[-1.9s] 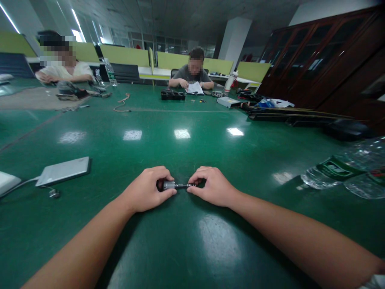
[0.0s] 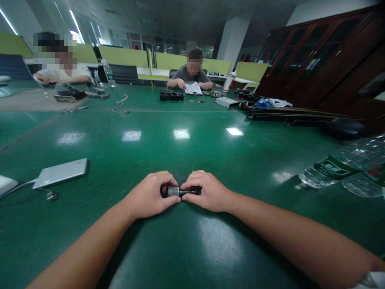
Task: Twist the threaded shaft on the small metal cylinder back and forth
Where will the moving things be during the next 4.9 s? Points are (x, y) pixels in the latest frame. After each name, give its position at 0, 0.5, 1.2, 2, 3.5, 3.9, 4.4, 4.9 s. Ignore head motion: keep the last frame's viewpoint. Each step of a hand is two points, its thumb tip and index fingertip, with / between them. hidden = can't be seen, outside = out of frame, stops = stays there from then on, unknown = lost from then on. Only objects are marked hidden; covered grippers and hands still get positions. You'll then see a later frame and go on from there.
small metal cylinder with threaded shaft: (180, 191) (180, 191) (180, 191) (180, 191) (174, 181) (180, 187) stops
left hand: (178, 199)/(177, 192) (178, 199)/(176, 192) (178, 198)/(176, 192) (178, 197)/(176, 191) (172, 186)/(169, 184) (179, 193)/(178, 187) stops
right hand: (183, 198)/(179, 192) (183, 198)/(180, 194) (185, 197)/(182, 193) (187, 196)/(184, 193) (189, 184)/(189, 181) (186, 192)/(182, 185) (186, 194)/(182, 190) (186, 195)/(183, 190)

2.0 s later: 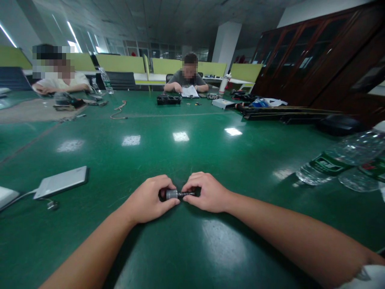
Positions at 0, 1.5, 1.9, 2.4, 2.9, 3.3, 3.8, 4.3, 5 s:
small metal cylinder with threaded shaft: (179, 194) (172, 185) (178, 191) (179, 192) (179, 191) (179, 192) (179, 191) (177, 191) (176, 190)
left hand: (177, 200)/(174, 195) (170, 190)/(167, 188) (177, 197)/(176, 191) (179, 198)/(178, 193) (179, 198)/(177, 193) (178, 198)/(176, 193) (178, 198)/(176, 193) (175, 197)/(173, 192) (173, 196)/(171, 192)
right hand: (185, 199)/(182, 196) (187, 187)/(187, 184) (184, 195)/(180, 189) (184, 198)/(180, 193) (184, 198)/(181, 194) (184, 199)/(182, 194) (185, 198)/(184, 194) (185, 197)/(185, 193) (186, 195)/(186, 192)

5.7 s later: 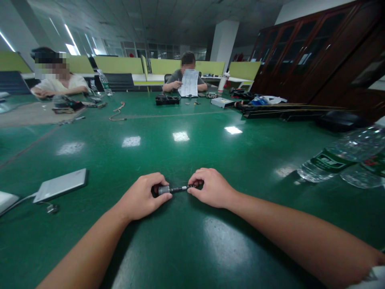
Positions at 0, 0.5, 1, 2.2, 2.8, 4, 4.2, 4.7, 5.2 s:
left hand: (171, 195)/(168, 192) (175, 201)/(174, 193) (178, 202)/(179, 194) (177, 202)/(176, 195) (174, 199)/(173, 193) (171, 196)/(170, 190) (170, 194)/(168, 189) (169, 194)/(167, 189) (177, 201)/(178, 193)
right hand: (190, 190)/(189, 189) (185, 195)/(181, 190) (184, 199)/(180, 194) (184, 200)/(182, 196) (185, 197)/(184, 194) (186, 195)/(185, 192) (188, 192)/(187, 190) (186, 191)/(184, 187) (183, 197)/(179, 192)

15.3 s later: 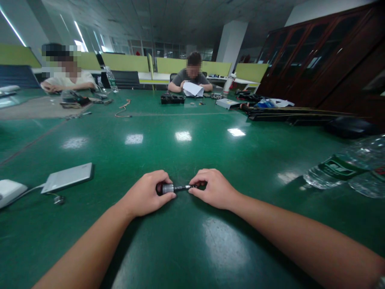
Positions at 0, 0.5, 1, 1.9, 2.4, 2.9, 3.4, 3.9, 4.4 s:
small metal cylinder with threaded shaft: (177, 188) (181, 192) (182, 193) (182, 193) (182, 194) (182, 194) (181, 192) stops
left hand: (174, 195)/(171, 189) (182, 200)/(181, 191) (181, 201)/(180, 194) (181, 202)/(178, 194) (182, 202)/(178, 194) (181, 202)/(178, 194) (180, 200)/(176, 193) stops
right hand: (190, 190)/(189, 188) (187, 197)/(182, 192) (186, 200)/(182, 194) (189, 198)/(185, 195) (189, 198)/(186, 195) (188, 199)/(188, 196) (189, 197)/(189, 194) stops

